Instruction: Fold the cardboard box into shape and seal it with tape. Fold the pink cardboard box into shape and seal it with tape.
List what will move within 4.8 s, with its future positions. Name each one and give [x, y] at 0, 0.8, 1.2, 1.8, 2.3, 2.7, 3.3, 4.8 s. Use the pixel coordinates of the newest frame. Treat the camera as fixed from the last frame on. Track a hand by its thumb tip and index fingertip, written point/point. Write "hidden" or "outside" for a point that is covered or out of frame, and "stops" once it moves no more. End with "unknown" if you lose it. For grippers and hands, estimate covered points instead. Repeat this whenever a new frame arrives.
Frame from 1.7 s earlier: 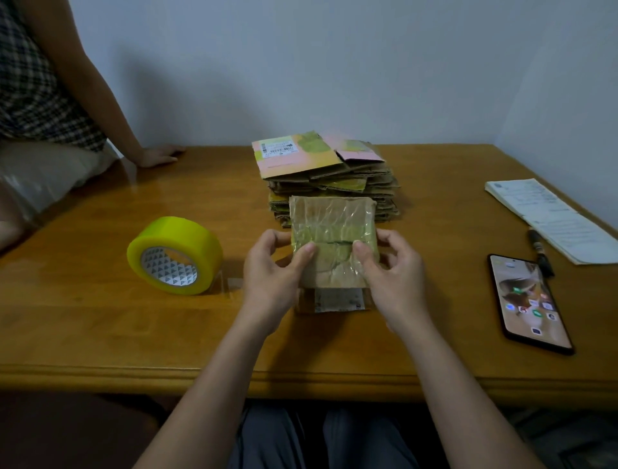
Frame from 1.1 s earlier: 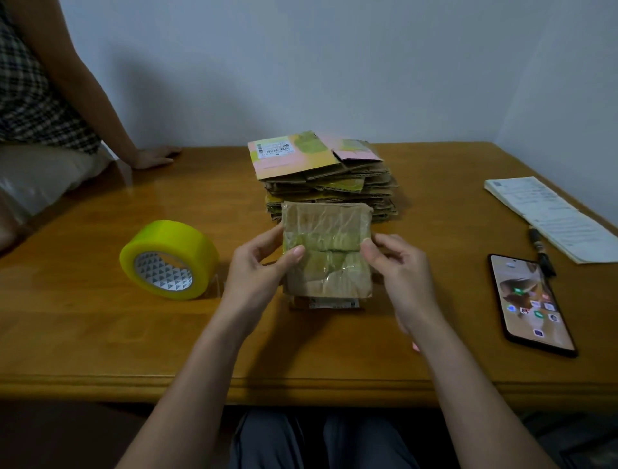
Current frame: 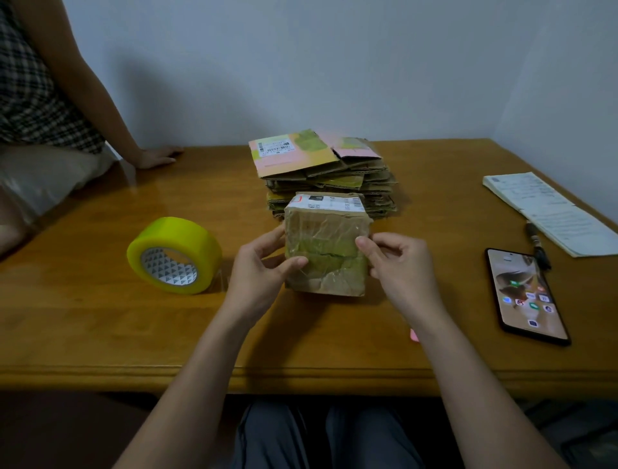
small brown cardboard box: [326, 245] [326, 242] [337, 242] [469, 170] [475, 173] [446, 154] [442, 157] [442, 157]
pink and yellow cardboard box: [309, 152] [309, 152] [309, 152] [309, 152] [309, 152] [309, 152] [313, 143] [333, 272]
left hand: [303, 255]/[294, 220] [298, 227]/[299, 225] [313, 254]/[297, 223] [439, 167]/[432, 142] [410, 178]/[417, 152] [348, 159]/[356, 145] [300, 165]/[280, 159] [310, 248]/[308, 221]
right hand: [357, 236]/[355, 240] [350, 225]/[350, 220] [365, 246]/[376, 215] [513, 164]/[527, 142] [476, 173]/[479, 173] [432, 154]/[438, 145] [364, 165]/[363, 142] [395, 225]/[385, 196]

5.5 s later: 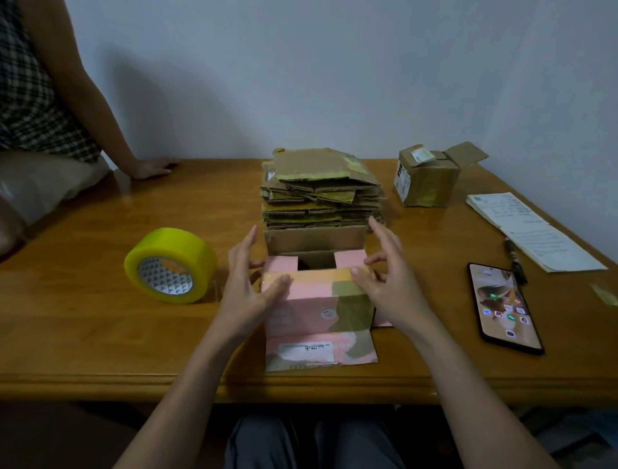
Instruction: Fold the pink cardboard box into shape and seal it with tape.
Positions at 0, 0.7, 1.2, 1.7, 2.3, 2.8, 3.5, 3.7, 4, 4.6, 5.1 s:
roll of yellow tape: [170, 265] [170, 265] [170, 265] [170, 265] [170, 265] [177, 265] [179, 259] [166, 268] [164, 271] [97, 245] [248, 192]
left hand: [295, 276]/[261, 225] [280, 278]/[272, 256] [290, 278]/[273, 257] [283, 281]/[266, 270] [177, 267]/[178, 253] [152, 276]/[133, 256] [152, 268]/[154, 260] [139, 275]/[138, 268] [137, 281]/[134, 277] [70, 266]/[71, 261] [217, 206]/[226, 216]
right hand: [350, 265]/[364, 218] [348, 267]/[347, 259] [350, 269]/[346, 267] [352, 264]/[349, 273] [324, 245]/[322, 229] [191, 297]/[210, 256] [191, 283]/[216, 244] [200, 305]/[223, 259] [221, 297]/[219, 301] [171, 263]/[172, 260] [329, 218]/[331, 207]

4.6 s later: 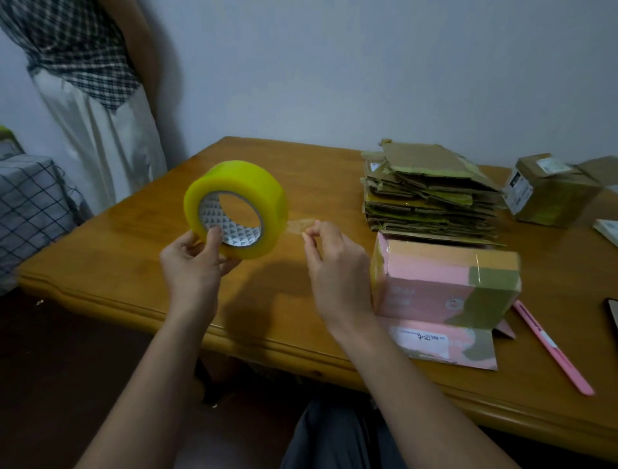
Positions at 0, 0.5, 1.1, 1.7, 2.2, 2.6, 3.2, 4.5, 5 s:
pink and yellow cardboard box: [444, 286] [444, 286] [444, 286] [455, 302] [460, 302] [453, 301] [470, 303] [444, 290] [440, 284]
roll of yellow tape: [236, 210] [395, 180] [426, 223] [423, 222] [435, 223] [437, 226] [436, 225] [383, 219] [324, 258]
left hand: [216, 225]/[216, 221] [364, 190]/[378, 200] [405, 223]/[417, 230] [400, 225]/[413, 228] [410, 225]/[426, 228] [416, 228]/[422, 224] [415, 228]/[427, 228] [361, 220]/[363, 209] [303, 257]/[286, 228]
right hand: [306, 238]/[310, 235] [485, 220]/[491, 209] [533, 266]/[527, 262] [497, 266]/[493, 283] [517, 255]/[512, 269] [494, 268]/[483, 288] [501, 285]/[498, 251] [421, 291]/[441, 237] [427, 287]/[444, 237]

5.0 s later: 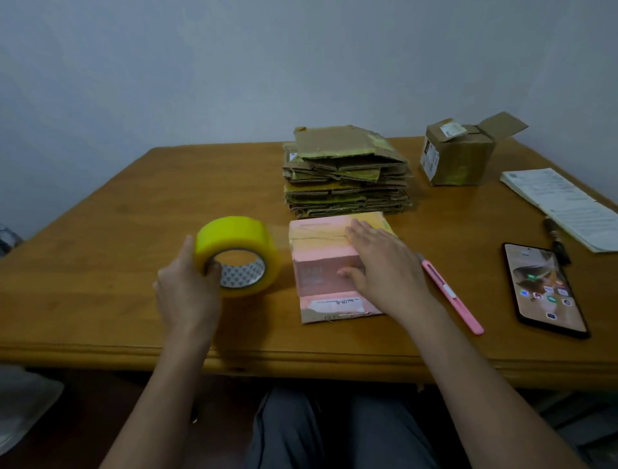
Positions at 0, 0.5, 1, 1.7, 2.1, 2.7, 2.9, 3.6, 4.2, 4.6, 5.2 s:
pink and yellow cardboard box: [336, 261] [336, 258] [353, 252] [350, 247] [350, 247] [340, 243] stops
roll of yellow tape: [237, 256] [258, 258] [253, 270] [245, 307] [251, 307] [256, 302] [257, 301] [253, 304] stops
pink utility knife: [451, 295] [451, 295] [451, 295] [451, 295] [451, 295] [451, 295] [430, 282] [332, 222] [357, 236] [354, 240] [351, 237]
left hand: [210, 259]/[189, 234] [273, 215]/[265, 214] [284, 237]/[266, 235] [283, 253]/[281, 267] [287, 251]/[283, 260] [289, 252]/[287, 261] [291, 252]/[288, 263] [288, 250]/[285, 262] [281, 247]/[282, 261] stops
right hand: [333, 265]/[344, 215] [301, 273]/[330, 221] [309, 257]/[341, 220] [320, 258]/[335, 222] [305, 243]/[341, 211] [339, 228]/[354, 206] [434, 248]/[444, 237] [333, 216]/[316, 182] [319, 221]/[304, 221] [312, 244]/[314, 246] [305, 240]/[312, 243]

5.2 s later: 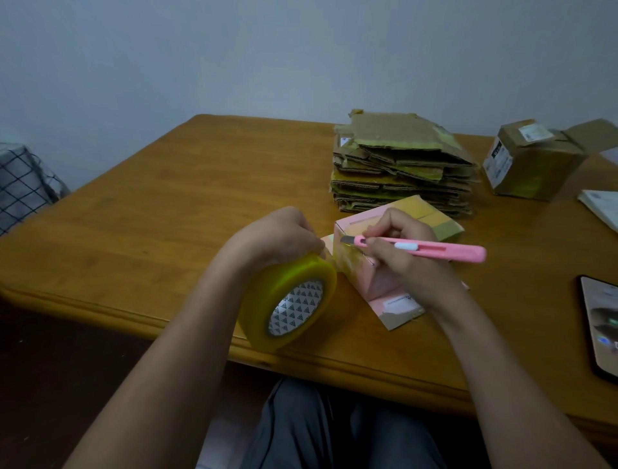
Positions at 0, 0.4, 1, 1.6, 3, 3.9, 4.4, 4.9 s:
pink and yellow cardboard box: [391, 250] [391, 250] [391, 250] [391, 250] [391, 250] [391, 250] [351, 239] [330, 243]
roll of yellow tape: [288, 302] [289, 302] [266, 294] [274, 312] [146, 229] [195, 219] stops
pink utility knife: [417, 248] [404, 255] [416, 235] [441, 293] [362, 300] stops
left hand: [325, 242]/[324, 256] [325, 242]/[326, 255] [282, 227]/[285, 242] [307, 232]/[307, 253] [130, 232]/[162, 196] [207, 213]/[229, 182] [275, 224]/[282, 215] [272, 204]/[274, 222]
right hand: [358, 240]/[366, 245] [350, 257]/[357, 260] [362, 235]/[370, 250] [438, 270]/[431, 257] [216, 213]/[221, 233] [281, 173]/[283, 174] [398, 187]/[395, 197] [363, 205]/[376, 211]

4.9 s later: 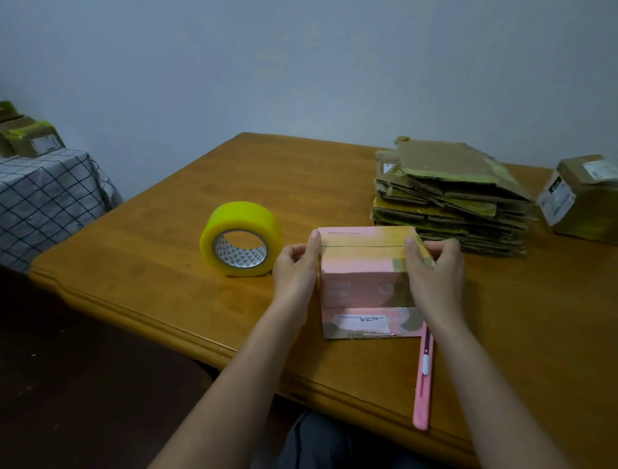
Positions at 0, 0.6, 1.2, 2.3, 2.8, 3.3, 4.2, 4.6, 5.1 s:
pink and yellow cardboard box: [370, 273] [369, 272] [370, 272] [368, 271] [370, 271] [367, 256] [359, 253] [362, 231] [312, 121]
left hand: [314, 229]/[314, 247] [311, 244]/[315, 252] [308, 243]/[314, 253] [314, 239]/[313, 249] [322, 240]/[325, 266] [323, 247]/[317, 244] [314, 238]/[307, 234] [312, 225]/[308, 217] [236, 109]/[258, 137]
right hand: [409, 238]/[422, 245] [409, 236]/[423, 242] [409, 237]/[424, 241] [407, 236]/[420, 242] [397, 242]/[416, 242] [422, 232]/[416, 235] [407, 225]/[406, 232] [416, 215]/[419, 206] [385, 97]/[378, 143]

